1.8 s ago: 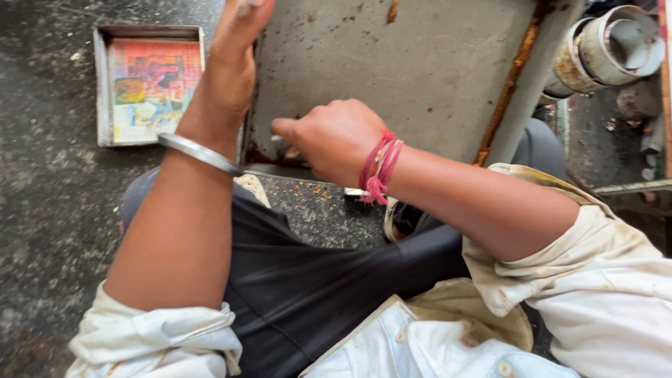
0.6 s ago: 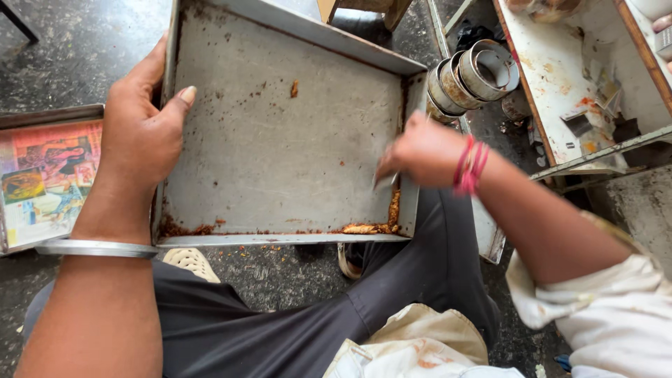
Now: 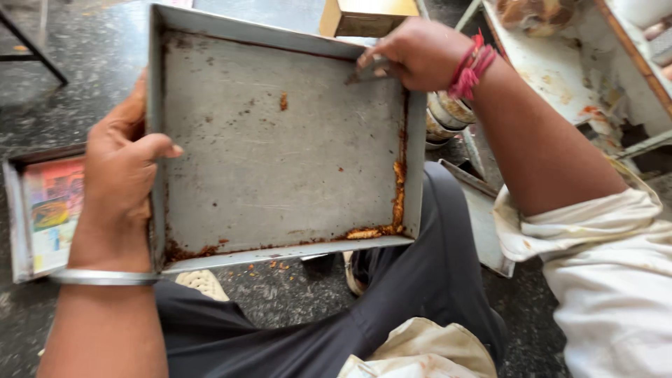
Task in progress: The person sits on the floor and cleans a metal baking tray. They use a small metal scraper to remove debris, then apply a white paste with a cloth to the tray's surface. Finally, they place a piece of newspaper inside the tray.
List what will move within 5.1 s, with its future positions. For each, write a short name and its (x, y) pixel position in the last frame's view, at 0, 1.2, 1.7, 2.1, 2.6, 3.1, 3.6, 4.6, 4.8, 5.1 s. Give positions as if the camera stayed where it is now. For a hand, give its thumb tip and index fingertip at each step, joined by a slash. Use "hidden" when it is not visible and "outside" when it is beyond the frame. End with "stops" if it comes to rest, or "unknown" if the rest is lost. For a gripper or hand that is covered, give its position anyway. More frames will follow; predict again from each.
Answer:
large rectangular metal baking tray: (286, 142) (289, 129) (286, 131) (284, 134) (279, 136) (277, 139) (283, 144) (287, 145) (283, 143) (286, 151)
small flat metal scraper: (370, 71) (381, 127) (384, 145) (354, 184) (336, 195) (362, 87) (364, 202) (375, 164) (364, 202) (386, 183)
left hand: (170, 144)/(158, 61) (172, 132)/(159, 48) (169, 132)/(157, 47) (171, 130)/(159, 50) (164, 131)/(152, 45) (166, 129)/(156, 50) (164, 135)/(168, 73) (175, 138)/(182, 80) (177, 135)/(184, 84) (179, 139)/(185, 102)
right hand: (390, 70)/(360, 66) (410, 120)/(393, 116) (403, 156)/(384, 149) (372, 189)/(366, 175) (361, 178)/(327, 188) (360, 102)/(335, 99) (362, 202)/(340, 197) (373, 168)/(360, 155) (377, 202)/(360, 189) (387, 185)/(375, 168)

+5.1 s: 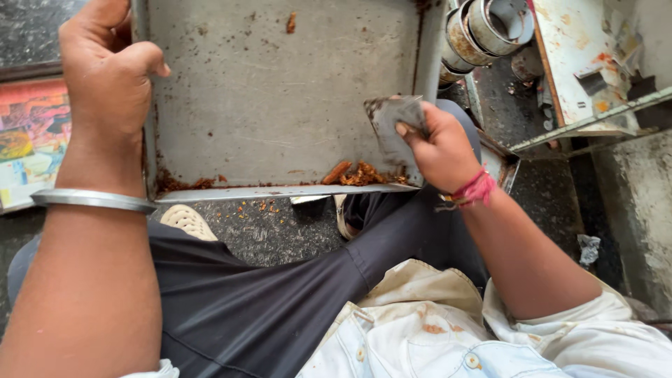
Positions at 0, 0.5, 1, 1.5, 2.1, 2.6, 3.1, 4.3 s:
large rectangular metal baking tray: (286, 84) (274, 79) (286, 83) (287, 85) (286, 78) (282, 81) (287, 79) (296, 74)
small flat metal scraper: (396, 128) (390, 132) (377, 136) (369, 138) (351, 123) (336, 142) (394, 89) outside
left hand: (158, 61)/(162, 12) (149, 57)/(142, 38) (152, 59)/(156, 16) (160, 64)/outside (153, 54)/(143, 52) (153, 58)/(133, 57) (148, 47)/outside (147, 13)/outside
right hand: (396, 131)/(385, 110) (396, 136)/(392, 112) (372, 144)/(370, 113) (380, 151)/(379, 116) (354, 139)/(356, 105) (354, 150)/(342, 119) (404, 107)/(405, 73) outside

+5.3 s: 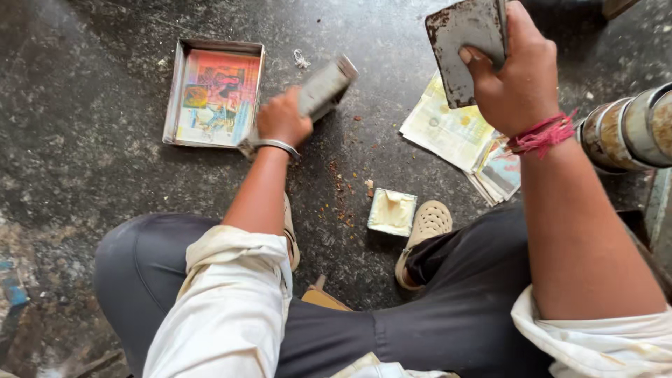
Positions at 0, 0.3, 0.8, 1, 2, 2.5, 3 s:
large rectangular metal baking tray: (310, 103) (249, 65) (326, 104) (319, 77) (281, 89) (295, 109) (313, 76)
small flat metal scraper: (466, 50) (485, 36) outside outside (426, 146) (442, 137) (442, 137)
left hand: (300, 118)/(297, 96) (223, 80)/(206, 63) (307, 158)/(327, 123) (313, 134)/(303, 95) (259, 63)/(248, 64) (274, 73)/(260, 75) (274, 80)/(261, 71)
right hand: (472, 60)/(483, 23) (490, 43)/(502, 12) (479, 30)/(490, 8) (480, 30)/(490, 10) (449, 150)/(443, 140) (381, 191)/(390, 167) (422, 92)/(409, 79)

